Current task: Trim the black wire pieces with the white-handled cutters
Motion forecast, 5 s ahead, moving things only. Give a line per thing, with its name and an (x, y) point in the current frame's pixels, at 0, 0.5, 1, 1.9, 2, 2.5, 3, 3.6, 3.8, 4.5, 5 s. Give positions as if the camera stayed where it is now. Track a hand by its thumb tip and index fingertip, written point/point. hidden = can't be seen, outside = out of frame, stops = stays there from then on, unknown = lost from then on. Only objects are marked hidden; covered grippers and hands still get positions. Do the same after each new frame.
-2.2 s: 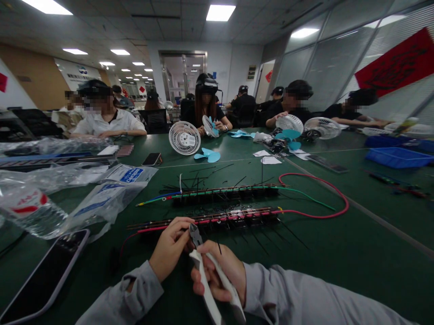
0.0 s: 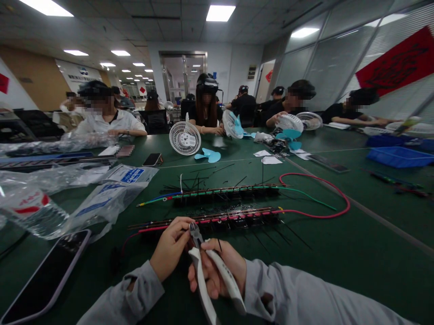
left hand: (192, 229)/(195, 232) (193, 230)/(195, 233) (192, 228)/(195, 230) (191, 228)/(195, 227) (191, 227)/(194, 227) (191, 226)/(194, 227) (191, 228)/(193, 230) (192, 228)/(194, 230) (192, 228)/(194, 230) (193, 227)/(195, 227) (190, 231)/(195, 221)
right hand: (205, 242)/(205, 261) (205, 245)/(213, 262) (204, 242)/(211, 260) (205, 246)/(213, 266) (205, 247)/(211, 269) (207, 250)/(206, 270) (204, 246)/(205, 266) (203, 248)/(211, 264) (203, 249)/(212, 265) (212, 244)/(209, 261) (216, 264)/(177, 260)

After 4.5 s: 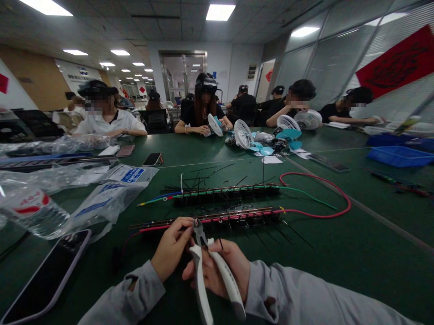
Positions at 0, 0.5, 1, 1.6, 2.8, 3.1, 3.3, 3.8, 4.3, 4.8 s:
right hand: (214, 243)/(210, 260) (218, 264)/(178, 259) (223, 280)/(177, 264) (220, 279)/(177, 258) (205, 278)/(180, 271) (205, 278)/(178, 274) (208, 276)/(179, 273) (211, 276)/(184, 276) (209, 274)/(183, 280) (209, 278)/(185, 277)

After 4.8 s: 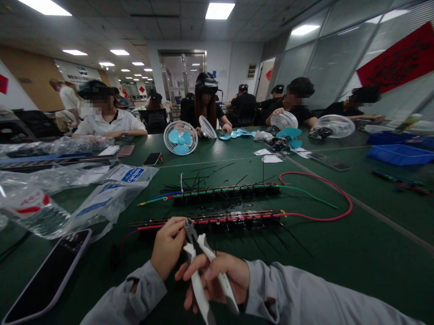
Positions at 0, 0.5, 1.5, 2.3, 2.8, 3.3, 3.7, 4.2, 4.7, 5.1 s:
right hand: (209, 276)/(185, 276) (212, 276)/(185, 277) (209, 277)/(184, 279) (211, 274)/(187, 273) (210, 261)/(191, 272) (207, 244)/(199, 277) (207, 245)/(206, 279) (209, 249)/(208, 282) (217, 269)/(192, 275) (217, 266)/(191, 271)

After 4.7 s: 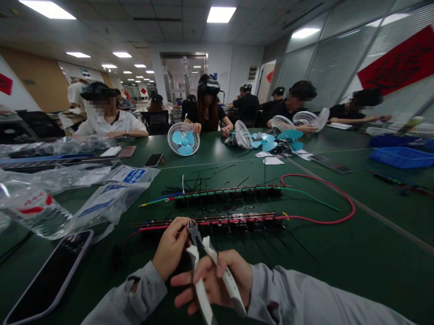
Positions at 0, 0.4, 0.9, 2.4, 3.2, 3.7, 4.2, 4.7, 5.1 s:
right hand: (220, 272)/(195, 278) (220, 269)/(194, 274) (218, 268)/(197, 276) (214, 256)/(200, 273) (209, 251)/(218, 279) (211, 251)/(215, 279) (218, 262)/(196, 270) (218, 259)/(198, 268) (218, 260)/(193, 264)

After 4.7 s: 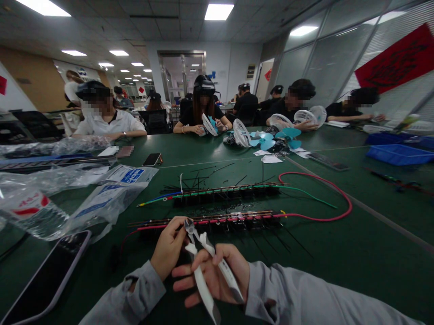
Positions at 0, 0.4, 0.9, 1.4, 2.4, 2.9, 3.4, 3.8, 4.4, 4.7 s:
right hand: (216, 257)/(195, 267) (216, 258)/(190, 263) (215, 257)/(186, 259) (212, 254)/(192, 266) (208, 253)/(215, 276) (217, 261)/(199, 270) (216, 261)/(197, 267) (216, 261)/(197, 267) (211, 254)/(204, 269) (208, 254)/(208, 271)

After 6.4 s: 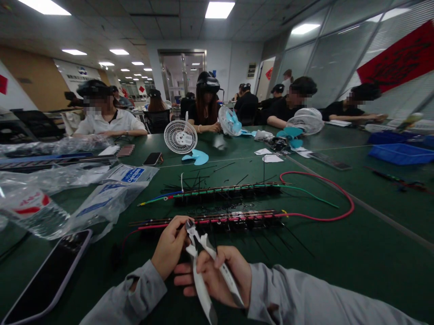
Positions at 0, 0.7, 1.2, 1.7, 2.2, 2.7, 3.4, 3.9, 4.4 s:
right hand: (218, 261)/(199, 266) (216, 262)/(200, 270) (217, 261)/(198, 267) (217, 261)/(199, 268) (217, 261)/(200, 267) (210, 254)/(205, 269) (207, 254)/(210, 270) (209, 259)/(212, 281) (216, 259)/(203, 272)

